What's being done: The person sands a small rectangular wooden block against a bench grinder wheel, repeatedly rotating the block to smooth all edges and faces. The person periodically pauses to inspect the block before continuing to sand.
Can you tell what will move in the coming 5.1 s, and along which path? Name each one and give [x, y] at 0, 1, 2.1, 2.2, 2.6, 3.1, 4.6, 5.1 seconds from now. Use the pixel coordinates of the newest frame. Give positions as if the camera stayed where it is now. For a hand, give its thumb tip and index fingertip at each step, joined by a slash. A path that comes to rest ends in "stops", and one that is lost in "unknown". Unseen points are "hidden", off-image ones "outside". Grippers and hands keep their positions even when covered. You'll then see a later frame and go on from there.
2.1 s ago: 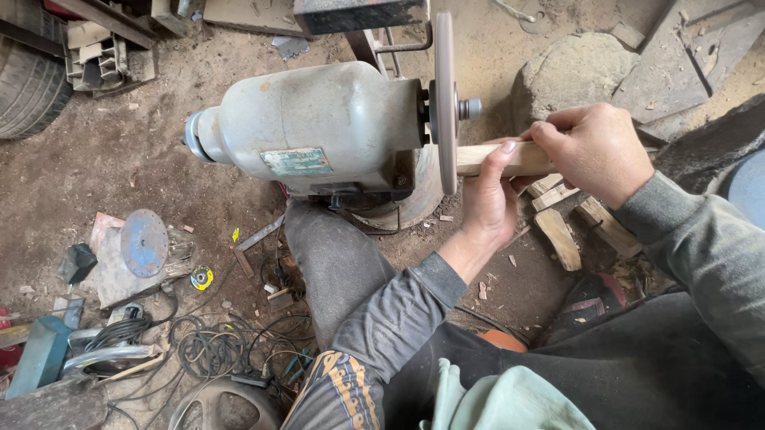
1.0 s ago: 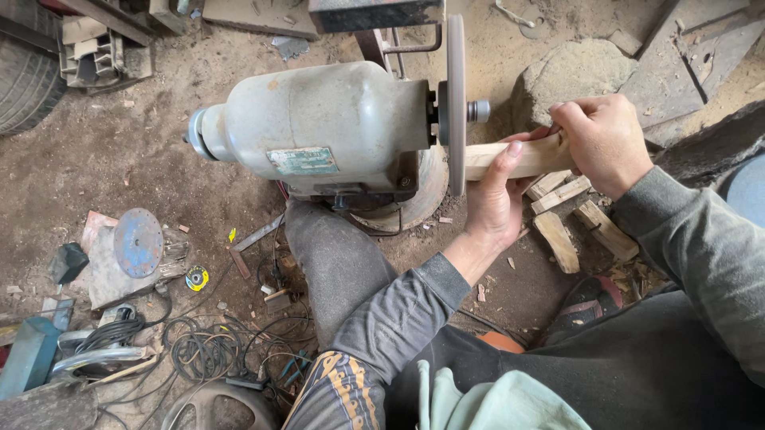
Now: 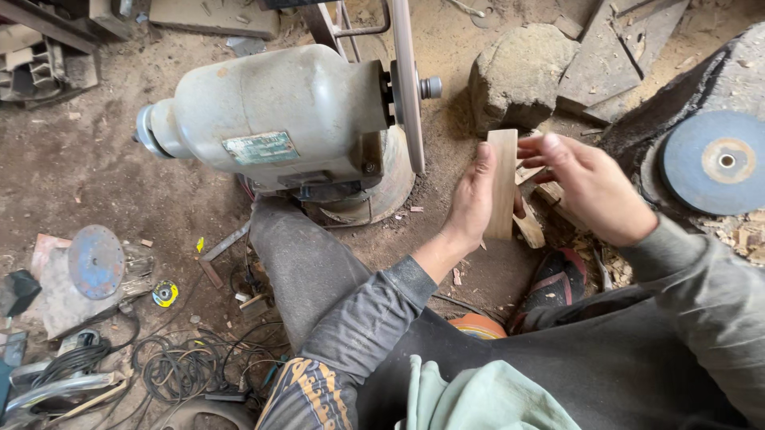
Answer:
small pale wooden block: [501, 184] [548, 168] [453, 184] [446, 182] [449, 175] [448, 175] [448, 187] [446, 184]
left hand: [481, 152]/[522, 165] [539, 226]/[521, 169] [456, 188]/[429, 174] [452, 182]/[429, 168] [460, 190]/[439, 172] [477, 199]/[467, 194] [480, 218]/[482, 223] [474, 212]/[475, 223]
right hand: [548, 142]/[518, 149] [558, 203]/[557, 158] [469, 191]/[463, 156] [457, 189]/[453, 153] [451, 174]/[448, 141] [448, 165]/[445, 134] [443, 141]/[452, 149] [443, 131]/[449, 143]

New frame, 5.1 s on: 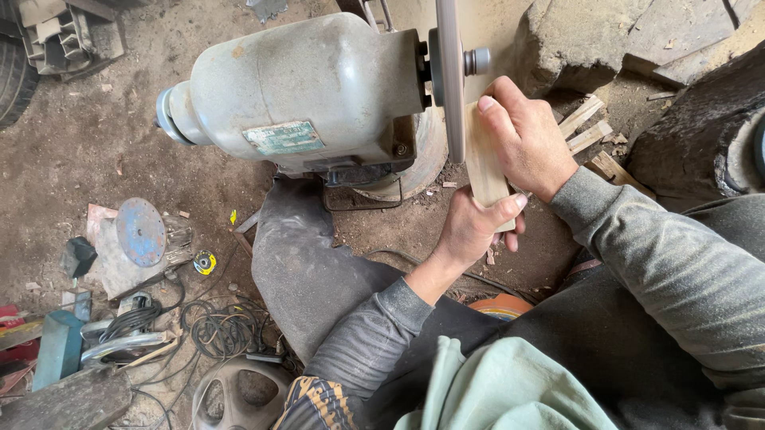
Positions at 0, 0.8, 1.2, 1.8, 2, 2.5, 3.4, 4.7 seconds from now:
small pale wooden block: [488, 165] [486, 153] [487, 142] [486, 121] [485, 115] [486, 108] [484, 119] [503, 166]
left hand: [520, 199]/[519, 210] [518, 198]/[516, 201] [517, 200]/[512, 209] [519, 173]/[506, 192] [520, 166]/[503, 188] [516, 153]/[509, 171] [503, 167]/[501, 193] [501, 203]/[494, 182]
right hand: [488, 100]/[494, 114] [495, 82]/[494, 107] [492, 84]/[496, 99] [497, 69]/[497, 73] [498, 64]/[494, 53] [499, 59]/[495, 46] [498, 70]/[491, 49] [548, 168]/[525, 126]

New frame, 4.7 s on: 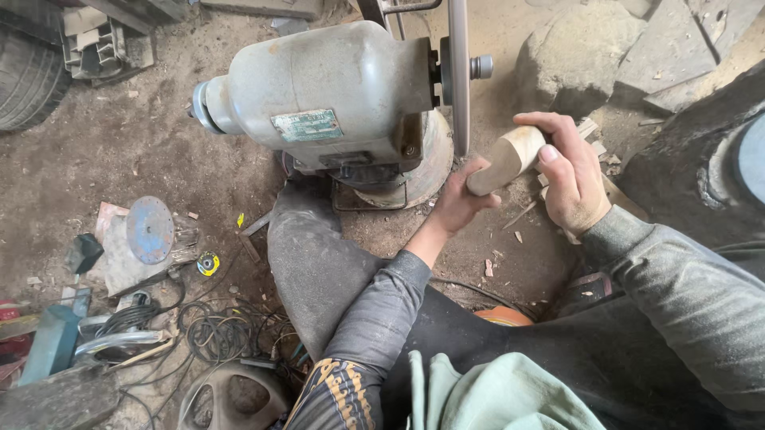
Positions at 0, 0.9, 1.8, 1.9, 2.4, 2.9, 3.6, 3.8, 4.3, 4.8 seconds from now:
small pale wooden block: [506, 160] [493, 148] [490, 94] [490, 90] [488, 93] [487, 141] [487, 133] [487, 124] [489, 107] [486, 91]
left hand: [504, 200]/[498, 180] [519, 196]/[510, 224] [509, 130]/[508, 175] [509, 126]/[508, 170] [499, 127]/[500, 165] [507, 181]/[506, 219] [509, 174]/[502, 210] [507, 165]/[500, 204] [505, 143]/[502, 186] [504, 124]/[499, 165]
right hand: [546, 152]/[526, 117] [505, 82]/[501, 100] [499, 43]/[499, 49] [499, 42]/[499, 42] [498, 44]/[499, 47] [503, 76]/[500, 96] [499, 72]/[495, 87] [497, 69]/[495, 76] [497, 58]/[497, 57] [495, 46]/[497, 39]

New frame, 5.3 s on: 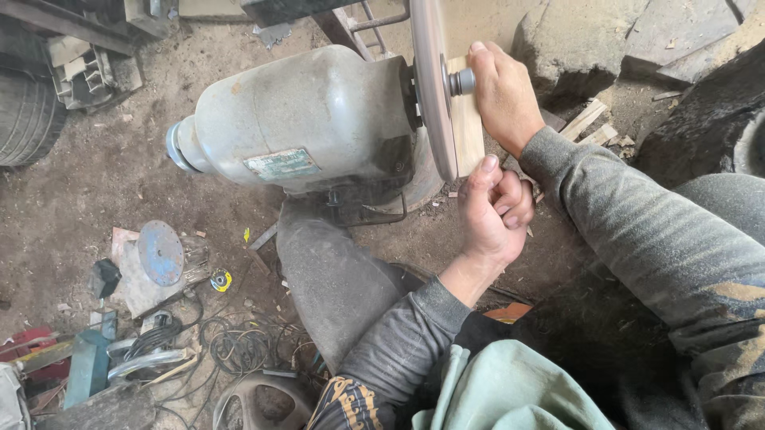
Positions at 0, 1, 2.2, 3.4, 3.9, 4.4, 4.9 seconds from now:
small pale wooden block: [466, 118] [468, 171] [465, 111] [546, 212] [562, 207] [508, 196] [480, 189]
left hand: [488, 159]/[489, 195] [493, 218]/[494, 259] [484, 151]/[488, 190] [512, 274]/[520, 219] [573, 313]/[540, 240] [536, 245]/[546, 267] [506, 232]/[526, 268]
right hand: [475, 64]/[477, 64] [470, 108]/[476, 113] [474, 58]/[476, 53] [587, 172]/[546, 142] [604, 140]/[566, 138] [520, 134]/[512, 143] [483, 124]/[485, 145]

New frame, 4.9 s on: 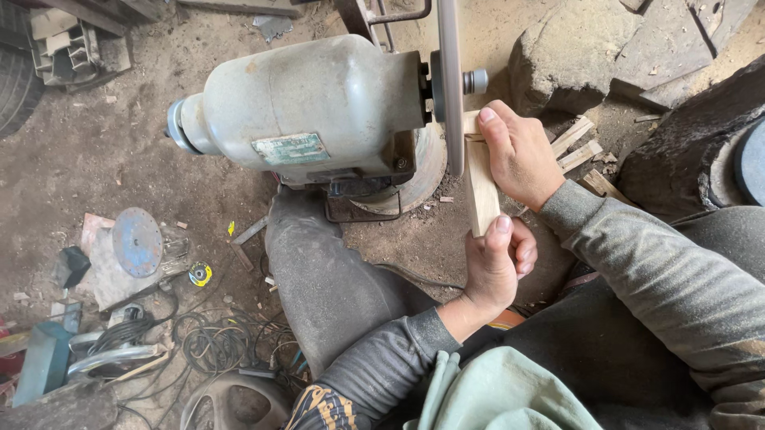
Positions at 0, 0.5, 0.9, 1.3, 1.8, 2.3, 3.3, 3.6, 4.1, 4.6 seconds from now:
small pale wooden block: [480, 173] [480, 169] [479, 152] [479, 131] [478, 114] [477, 104] [491, 199] [524, 206] [483, 183] [483, 154]
left hand: [504, 216]/[519, 253] [505, 210]/[514, 253] [499, 193]/[508, 233] [497, 171]/[499, 204] [497, 154]/[500, 188] [492, 139]/[497, 177] [533, 249]/[524, 271] [553, 271]/[537, 265] [506, 228]/[506, 269] [503, 197]/[500, 244]
right hand: [488, 109]/[486, 132] [487, 106]/[483, 124] [489, 89]/[484, 115] [489, 72]/[483, 89] [493, 55]/[481, 72] [493, 41]/[484, 71] [502, 142]/[485, 155] [575, 155]/[525, 150] [494, 120]/[480, 142] [490, 92]/[474, 106]

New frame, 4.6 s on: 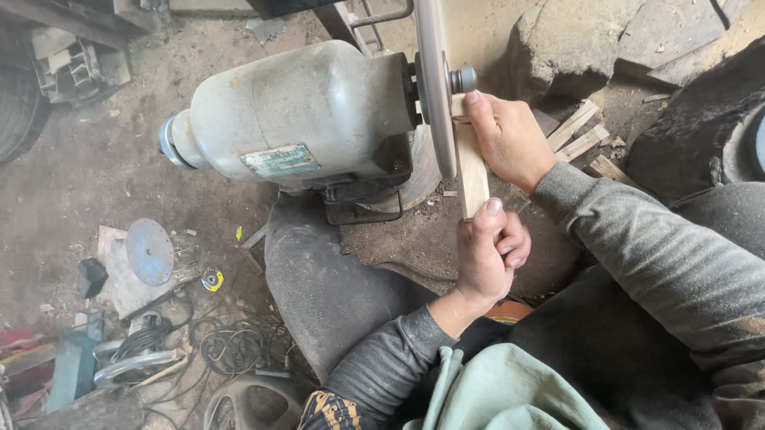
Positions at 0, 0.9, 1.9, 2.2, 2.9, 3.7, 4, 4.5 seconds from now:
small pale wooden block: [471, 156] [469, 113] [465, 113] [469, 156] [587, 207] [536, 204] [490, 196] [480, 179]
left hand: [492, 201]/[493, 249] [493, 159]/[497, 201] [498, 162]/[489, 194] [463, 199]/[485, 227] [567, 268]/[545, 223] [545, 268]/[531, 249] [513, 250]/[509, 239] [499, 230]/[505, 234]
right hand: [474, 93]/[461, 106] [484, 53]/[474, 82] [484, 54]/[469, 64] [485, 98]/[467, 113] [681, 180]/[614, 142] [570, 162]/[540, 135] [494, 138]/[490, 157] [485, 115]/[483, 143]

